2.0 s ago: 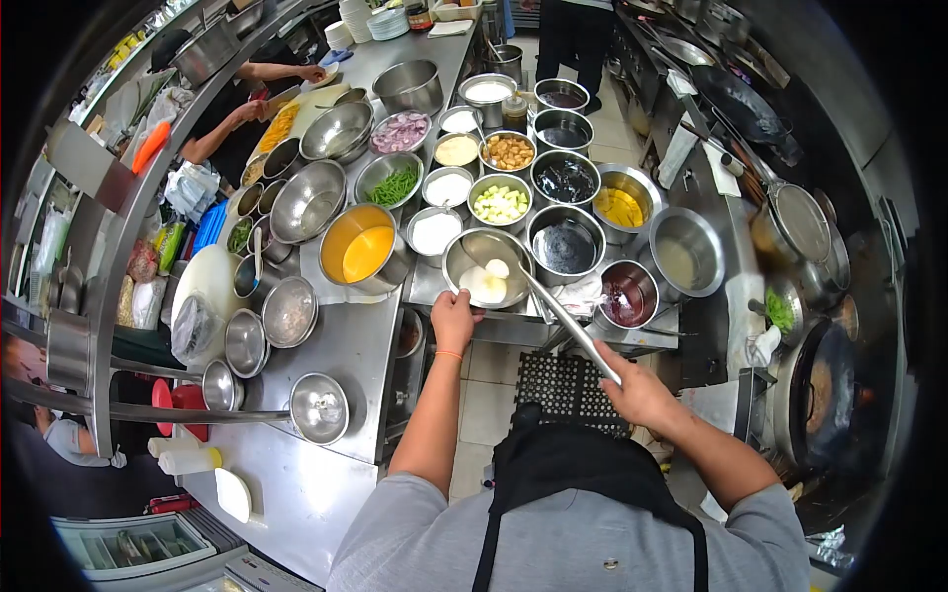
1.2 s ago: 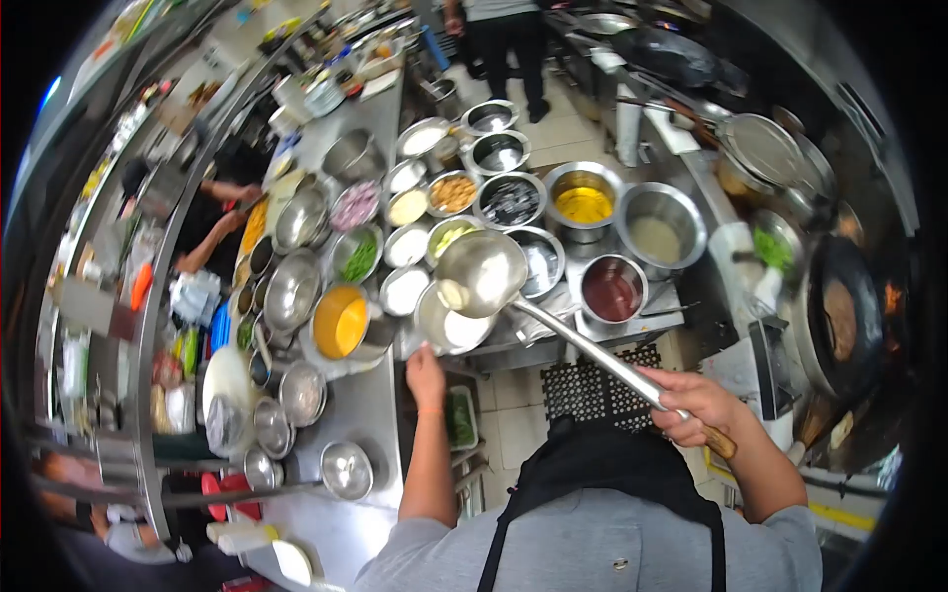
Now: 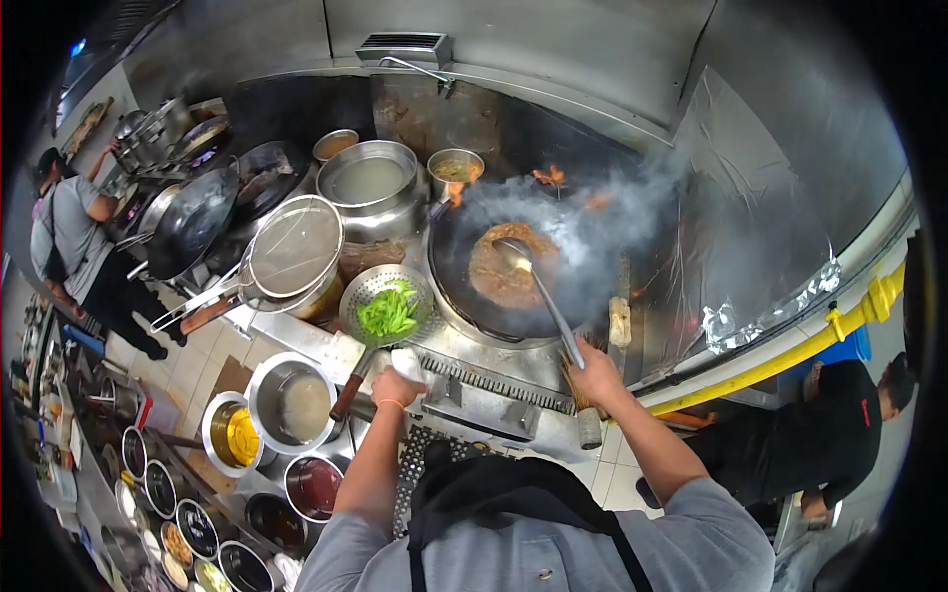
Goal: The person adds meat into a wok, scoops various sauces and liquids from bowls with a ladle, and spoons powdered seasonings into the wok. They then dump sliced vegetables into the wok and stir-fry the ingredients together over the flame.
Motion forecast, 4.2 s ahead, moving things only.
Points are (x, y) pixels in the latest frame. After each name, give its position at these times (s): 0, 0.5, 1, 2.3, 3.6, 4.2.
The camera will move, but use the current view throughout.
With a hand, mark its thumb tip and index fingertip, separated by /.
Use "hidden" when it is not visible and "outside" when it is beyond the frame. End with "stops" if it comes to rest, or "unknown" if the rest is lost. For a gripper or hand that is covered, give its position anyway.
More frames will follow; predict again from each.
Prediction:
long-handled steel ladle: (548, 303) (533, 297) (558, 309) (554, 403) (587, 433) (563, 418)
black wok: (514, 266) (514, 266) (513, 283) (509, 343) stops
white folded cloth: (406, 366) (435, 345) (497, 385) (311, 388) (425, 475) (401, 472)
perforated steel skimmer with wooden handle: (385, 308) (385, 308) (385, 308) (385, 308) (460, 317) (459, 297)
sliced green vegetables: (387, 311) (387, 311) (387, 311) (387, 311) (525, 399) (522, 414)
brown meat slices: (510, 268) (510, 268) (504, 284) (487, 359) stops
left hand: (422, 387)/(396, 375) (439, 326)/(455, 331) (504, 363)/(515, 368) (315, 358)/(343, 371) (447, 473)/(440, 469) (416, 461)/(414, 458)
right hand: (581, 365)/(579, 337) (555, 367)/(562, 339) (571, 384)/(581, 351) (552, 493)/(565, 462) (591, 521)/(602, 484) (572, 513)/(590, 475)

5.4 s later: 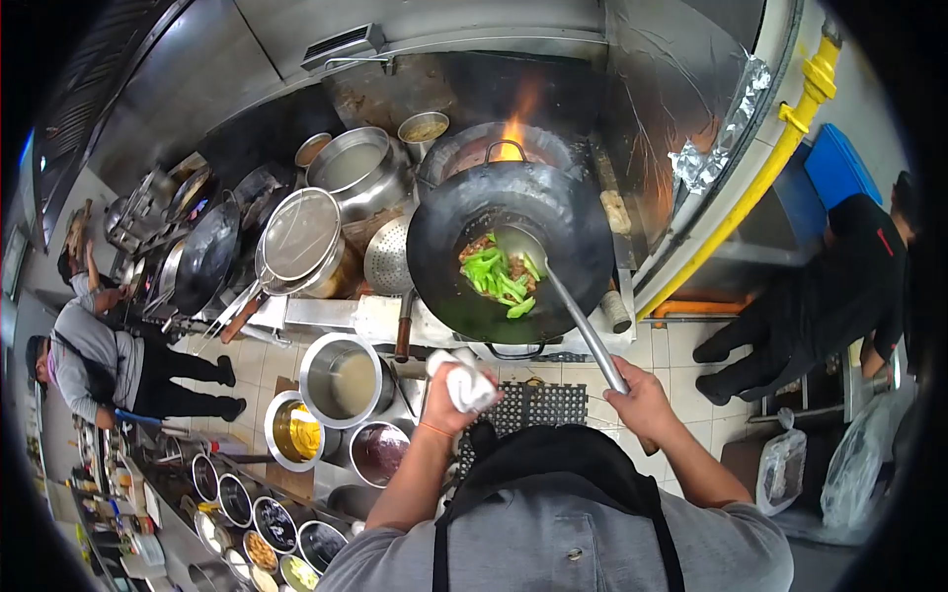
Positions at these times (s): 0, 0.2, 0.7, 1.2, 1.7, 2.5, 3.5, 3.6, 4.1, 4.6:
long-handled steel ladle: (570, 306) (597, 285) (559, 241) (540, 236) (558, 227) (583, 240) (351, 407) (354, 412) (345, 404) (552, 271)
black wok: (510, 253) (510, 253) (507, 200) (497, 188) (509, 207) (507, 226) (500, 257) stops
white folded cloth: (465, 385) (509, 374) (524, 270) (496, 263) (518, 287) (521, 319) (319, 544) (315, 547) (341, 532) (505, 447)
sliced green vegetables: (496, 275) (506, 269) (481, 183) (463, 187) (488, 173) (478, 212) (493, 251) stops
brown meat slices: (496, 266) (522, 255) (497, 182) (483, 189) (501, 170) (497, 227) (499, 264) stops
left hand: (451, 361)/(469, 355) (498, 346)/(516, 347) (519, 250)/(532, 250) (495, 240)/(507, 241) (518, 264)/(524, 263) (519, 298)/(527, 300) (309, 549)/(321, 506) (306, 552)/(319, 510) (334, 537)/(351, 501) (492, 435)/(513, 420)
right hand: (611, 394)/(610, 359) (636, 397)/(641, 358) (612, 295)/(610, 262) (599, 287)/(596, 252) (612, 275)/(610, 244) (642, 313)/(634, 284) (381, 420)/(377, 414) (382, 427)/(380, 422) (403, 418)/(389, 423) (587, 320)/(578, 299)

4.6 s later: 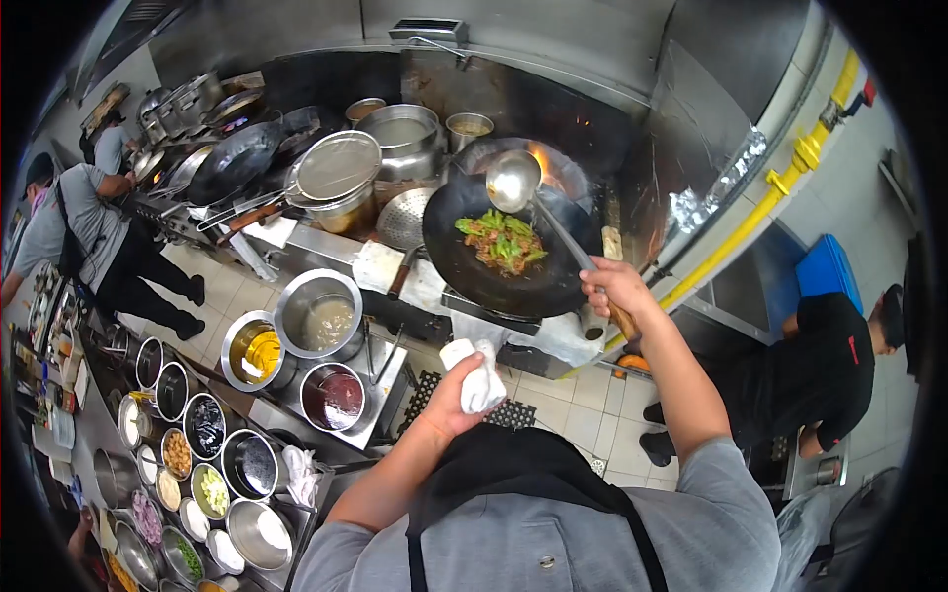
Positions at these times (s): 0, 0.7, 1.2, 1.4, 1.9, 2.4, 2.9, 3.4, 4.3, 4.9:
long-handled steel ladle: (560, 232) (560, 229) (550, 197) (554, 213) (570, 210) (586, 180) (540, 183) (560, 205) (554, 212) (564, 197)
black wok: (510, 246) (515, 186) (521, 190) (518, 188) (527, 185) (524, 183) (525, 173) (528, 187) (529, 180) (527, 188)
white folded cloth: (477, 377) (511, 240) (513, 256) (515, 239) (518, 237) (519, 232) (516, 229) (521, 249) (507, 244) (519, 233)
sliced green vegetables: (501, 238) (505, 183) (510, 170) (503, 194) (509, 189) (506, 190) (505, 196) (521, 195) (509, 202) (529, 179)
brown meat slices: (504, 252) (503, 189) (524, 176) (511, 197) (523, 186) (525, 190) (528, 186) (525, 184) (510, 203) (526, 181)
left hand: (471, 359)/(491, 356) (511, 226)/(524, 227) (515, 238)/(524, 239) (517, 220)/(527, 221) (524, 224)/(529, 224) (523, 221)/(527, 219) (522, 215)/(529, 217) (524, 235)/(531, 237) (514, 227)/(516, 229) (524, 217)/(529, 216)
right hand: (579, 277)/(573, 264) (602, 284)/(596, 253) (581, 248)/(584, 220) (594, 255)/(588, 228) (612, 253)/(605, 228) (598, 216)/(599, 211) (577, 214)/(569, 195) (596, 248)/(590, 226) (586, 234)/(570, 236) (584, 214)/(582, 222)

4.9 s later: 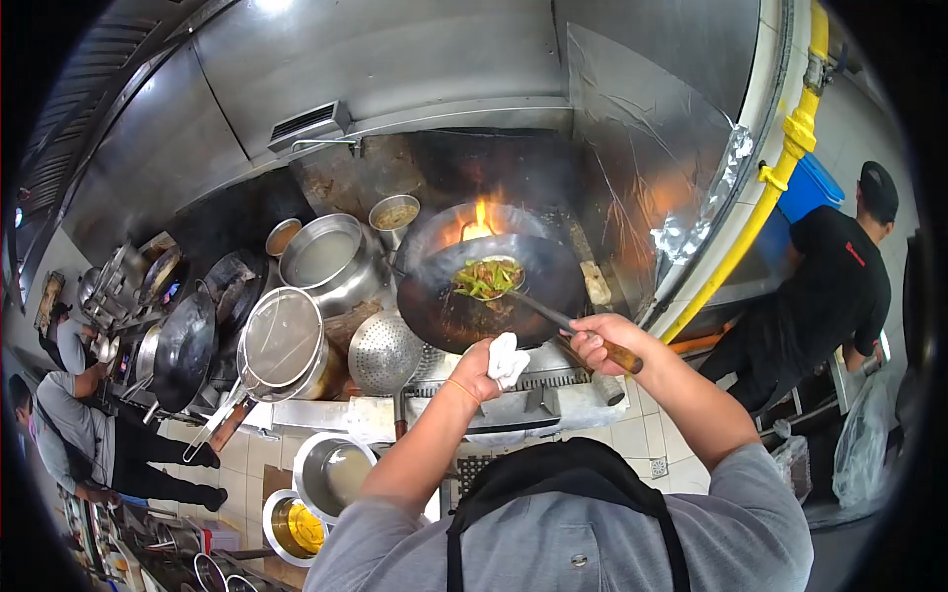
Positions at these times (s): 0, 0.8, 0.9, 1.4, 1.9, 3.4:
long-handled steel ladle: (542, 309) (527, 311) (525, 310) (526, 337) (524, 310) (537, 318)
white folded cloth: (505, 360) (492, 381) (495, 367) (509, 380) (499, 385) (503, 350)
sliced green vegetables: (487, 278) (477, 262) (475, 274) (477, 264) (478, 258) (487, 279)
brown meat slices: (486, 286) (471, 275) (475, 286) (478, 300) (478, 265) (486, 284)
left hand: (503, 336)/(508, 337) (492, 357)/(500, 359) (496, 348)/(503, 349) (508, 363)/(519, 365) (498, 362)/(505, 365) (500, 327)/(505, 328)
right hand: (572, 321)/(572, 331) (554, 328)/(566, 345) (551, 326)/(562, 340) (553, 339)/(554, 349) (544, 333)/(551, 339) (560, 331)/(569, 338)

